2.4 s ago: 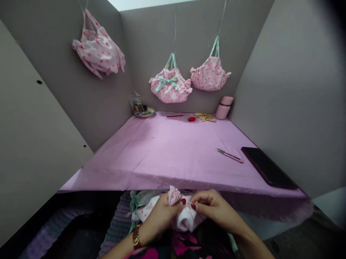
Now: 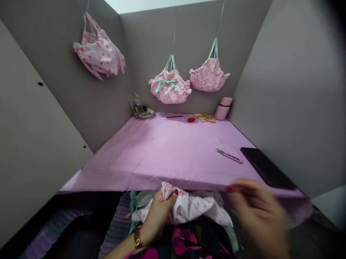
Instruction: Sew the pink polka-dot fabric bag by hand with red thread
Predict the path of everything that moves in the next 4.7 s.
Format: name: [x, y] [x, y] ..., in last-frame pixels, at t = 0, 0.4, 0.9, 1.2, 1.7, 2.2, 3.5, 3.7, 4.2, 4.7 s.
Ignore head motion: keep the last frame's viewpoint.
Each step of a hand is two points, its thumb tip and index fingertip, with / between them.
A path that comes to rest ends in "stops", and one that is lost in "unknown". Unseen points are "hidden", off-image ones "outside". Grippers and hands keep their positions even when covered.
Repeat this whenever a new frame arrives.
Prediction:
left hand: [177, 193]/[180, 194] [179, 194]/[178, 196] [181, 195]/[181, 199] [183, 197]/[183, 201] [182, 197]/[182, 201] [181, 197]/[184, 202] [182, 198]/[185, 203] [182, 198]/[183, 202] [182, 199]/[180, 204] [183, 199]/[184, 203]

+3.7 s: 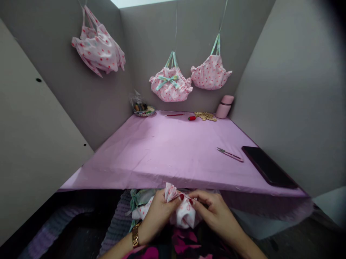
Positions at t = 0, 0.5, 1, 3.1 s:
needle with red thread: [188, 197] [188, 198] [188, 197] [246, 195]
right hand: [192, 200]/[183, 199] [192, 201]/[183, 201] [191, 200]/[187, 204] [235, 190]/[236, 194]

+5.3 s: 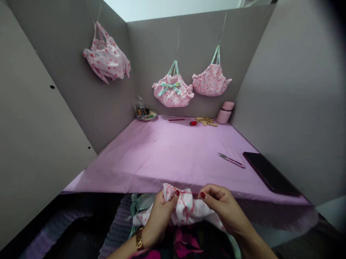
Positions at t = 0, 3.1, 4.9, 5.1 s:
pink polka-dot fabric bag piece: [184, 208] [192, 211] [204, 197] [205, 194]
needle with red thread: [196, 196] hidden [218, 191] [216, 191]

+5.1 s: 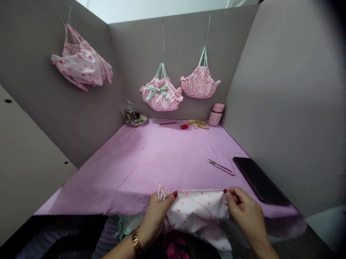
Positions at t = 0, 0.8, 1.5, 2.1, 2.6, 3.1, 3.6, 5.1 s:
pink polka-dot fabric bag piece: [190, 212] [194, 225] [189, 228] [180, 240] [177, 242] [178, 242] [176, 242] [175, 251]
needle with red thread: [203, 206] [209, 220] [202, 222] [189, 224] [183, 225] [185, 227] [183, 226] [183, 235]
left hand: [176, 194]/[177, 196] [183, 212]/[179, 215] [178, 212]/[180, 219] [180, 224]/[185, 222] [177, 226]/[184, 222] [179, 229]/[182, 224] [178, 228]/[176, 230] [180, 236]/[176, 237]
right hand: [227, 193]/[227, 197] [237, 209]/[236, 211] [229, 211]/[229, 215] [199, 231]/[190, 232] [192, 232]/[181, 226] [190, 229]/[183, 212] [189, 233]/[183, 235] [185, 239]/[183, 243]

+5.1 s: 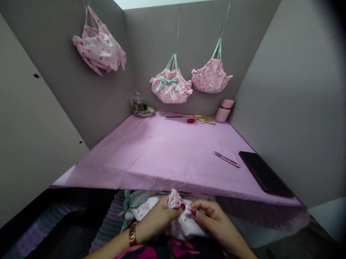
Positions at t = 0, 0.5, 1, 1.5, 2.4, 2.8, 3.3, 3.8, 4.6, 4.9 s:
pink polka-dot fabric bag piece: [182, 221] [181, 222] [179, 221] [179, 222] [182, 217] [186, 217] [184, 215] [184, 212] [182, 214] [180, 214]
needle with red thread: [189, 209] [188, 207] [186, 205] [183, 205] [194, 214] [219, 202] hidden hidden [193, 200] [189, 212]
left hand: [187, 209]/[183, 211] [189, 206]/[189, 214] [186, 204]/[187, 209] [187, 206]/[187, 207] [182, 203]/[183, 206] [184, 202]/[182, 207] [180, 200]/[181, 200] [177, 195]/[179, 197] [181, 199]/[181, 203] [182, 199]/[179, 204]
right hand: [192, 211]/[189, 216] [189, 206]/[187, 206] [188, 205]/[188, 210] [186, 207]/[181, 208] [199, 228]/[201, 226] [232, 204]/[235, 201] unknown

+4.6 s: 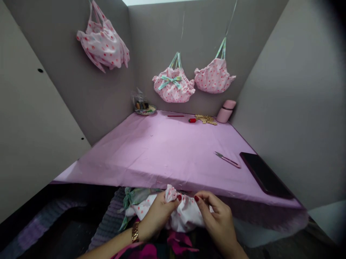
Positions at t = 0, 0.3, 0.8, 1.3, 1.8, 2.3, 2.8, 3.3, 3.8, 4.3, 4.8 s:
needle with red thread: [195, 199] [191, 211] [188, 202] [196, 208] [213, 217] [187, 204] [195, 204] [192, 205] [187, 204] [187, 206] [190, 209]
left hand: [183, 198]/[182, 202] [183, 198]/[180, 203] [182, 197]/[179, 203] [182, 196]/[180, 201] [179, 196]/[179, 197] [184, 200]/[183, 204] [183, 201]/[184, 203] [184, 201]/[184, 203] [184, 200]/[184, 202] [183, 202]/[183, 205] [181, 205]/[180, 207]
right hand: [197, 198]/[195, 202] [192, 207]/[194, 215] [189, 202]/[190, 208] [198, 202]/[198, 207] [236, 235]/[233, 239] [190, 202]/[187, 200] [198, 199]/[194, 201] [194, 204]/[189, 208] [192, 207]/[183, 202] [191, 208]/[185, 197] [190, 209]/[186, 212]

